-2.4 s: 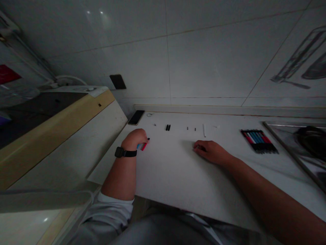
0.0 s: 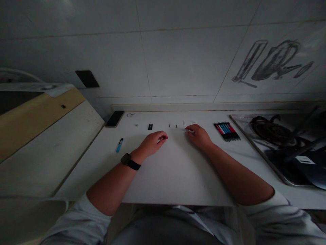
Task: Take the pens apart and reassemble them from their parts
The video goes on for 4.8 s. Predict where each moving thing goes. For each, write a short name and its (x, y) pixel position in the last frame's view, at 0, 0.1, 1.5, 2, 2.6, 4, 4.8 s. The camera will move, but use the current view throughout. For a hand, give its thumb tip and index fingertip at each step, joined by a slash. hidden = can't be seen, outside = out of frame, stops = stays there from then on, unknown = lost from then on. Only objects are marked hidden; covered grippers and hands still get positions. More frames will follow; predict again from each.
red pen barrel with black clip: (164, 137) (164, 138) (167, 139) (167, 139) (171, 139) (176, 135) (177, 139)
right hand: (188, 132)/(185, 129) (190, 131)/(187, 128) (201, 128)/(199, 128) (199, 130)/(195, 130) (177, 137)/(178, 136) (180, 134)/(180, 132) (174, 143)/(173, 142)

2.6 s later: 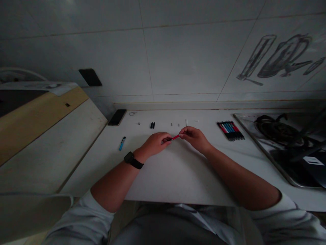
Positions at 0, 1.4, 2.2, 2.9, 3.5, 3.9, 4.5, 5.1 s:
red pen barrel with black clip: (174, 138) (179, 134) (179, 138) (180, 143) (182, 147) (184, 147) stops
left hand: (170, 142)/(172, 140) (171, 143)/(172, 140) (170, 143)/(172, 141) (168, 141)/(169, 141) (141, 128)/(141, 119) (142, 128)/(143, 127) (148, 122)/(148, 123) (147, 121)/(147, 122)
right hand: (180, 135)/(181, 134) (182, 133)/(182, 131) (177, 142)/(175, 141) (180, 145)/(179, 144) (179, 145)/(179, 144) (180, 140)/(179, 141) (166, 129)/(162, 125) (157, 126)/(155, 126)

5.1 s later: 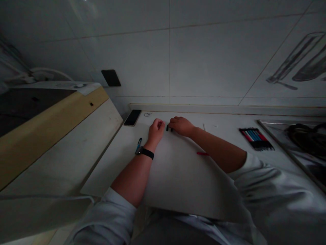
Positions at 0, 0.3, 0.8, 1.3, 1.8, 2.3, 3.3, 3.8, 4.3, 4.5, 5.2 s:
black pen grip section: (171, 129) (174, 126) (198, 127) (196, 132) (194, 134) (193, 135) (191, 144) (190, 146) (198, 133) (195, 133) (193, 135)
small silver pen tip: hidden hidden (186, 130) (190, 133) (191, 134) stops
left hand: (164, 123)/(163, 124) (164, 123)/(163, 123) (182, 129)/(181, 127) (188, 135)/(186, 133) (189, 134)/(187, 136) (188, 133)/(186, 139) (187, 136)/(188, 135) (186, 135)/(186, 134) (187, 136)/(187, 135) (188, 136)/(188, 135) (188, 133)/(187, 138)
right hand: (173, 128)/(170, 128) (175, 127)/(172, 126) (197, 129)/(197, 127) (198, 134)/(196, 131) (197, 136)/(196, 134) (197, 137)/(194, 136) (197, 137)/(194, 136) (191, 146)/(186, 146) (200, 132)/(198, 130) (199, 133)/(198, 131) (197, 136)/(196, 134)

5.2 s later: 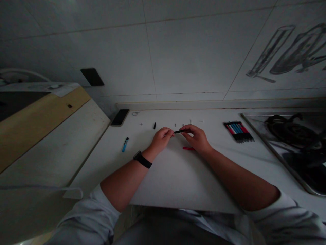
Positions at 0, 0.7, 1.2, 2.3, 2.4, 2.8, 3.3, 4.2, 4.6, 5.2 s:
left hand: (173, 130)/(173, 135) (174, 133)/(173, 133) (174, 133)/(174, 133) (176, 138)/(177, 137) (176, 137)/(177, 137) (174, 135)/(175, 134) (174, 136)/(175, 134) stops
right hand: (182, 133)/(180, 130) (181, 134)/(180, 132) (181, 134)/(180, 135) (179, 137)/(178, 137) (181, 134)/(179, 133) (188, 128)/(182, 126) (184, 131)/(183, 132) (181, 130)/(181, 130) (198, 125)/(194, 123) (194, 137)/(193, 138)

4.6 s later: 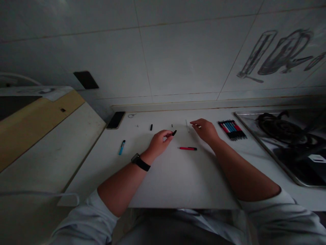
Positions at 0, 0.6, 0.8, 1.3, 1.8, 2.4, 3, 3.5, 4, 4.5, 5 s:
red pen barrel with black clip: (188, 148) (188, 148) (188, 148) (188, 148) (188, 148) (188, 148) (186, 146) (189, 125) (187, 131) (184, 136) (184, 134)
left hand: (172, 137)/(173, 134) (173, 138)/(174, 135) (173, 138)/(174, 135) (171, 137)/(173, 135) (171, 138)/(173, 136) (174, 142)/(176, 140) (168, 133)/(169, 132) (168, 133)/(169, 131) (169, 135)/(170, 132) (171, 133)/(171, 139) (168, 131)/(169, 136)
right hand: (194, 125)/(190, 123) (191, 137)/(189, 138) (188, 138)/(186, 138) (187, 135)/(184, 136) (184, 134)/(182, 136) (179, 134)/(174, 131) (184, 150)/(184, 148) (186, 126)/(185, 126) (183, 131)/(181, 131) (180, 137)/(178, 136) (180, 135)/(178, 135)

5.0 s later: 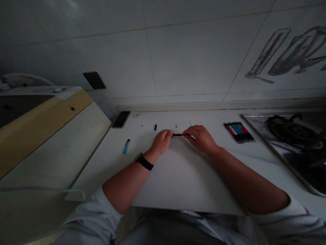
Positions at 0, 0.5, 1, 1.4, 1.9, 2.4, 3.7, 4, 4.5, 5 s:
red pen barrel with black clip: (189, 135) (189, 135) (189, 136) (190, 135) (190, 136) (190, 136) (189, 137) (186, 131) (210, 117) (228, 126)
black pen grip section: (177, 135) (177, 135) (178, 136) (178, 135) (178, 136) (179, 136) (178, 136) (174, 131) (205, 128) (231, 137)
small silver pen tip: hidden hidden hidden hidden hidden hidden hidden hidden (202, 133) (234, 141)
left hand: (172, 131)/(173, 137) (173, 132)/(173, 137) (173, 133)/(173, 138) (173, 132)/(173, 139) (174, 135)/(174, 137) (177, 136)/(177, 138) (176, 137)/(176, 136) (173, 133)/(173, 131) (179, 137)/(181, 139) (178, 137)/(181, 140)
right hand: (185, 136)/(183, 136) (185, 136)/(183, 135) (185, 136)/(183, 136) (185, 135)/(184, 135) (186, 135)/(184, 136) (185, 136)/(183, 136) (184, 137)/(181, 138) (187, 133)/(187, 130) (213, 112)/(210, 107) (226, 122)/(224, 119)

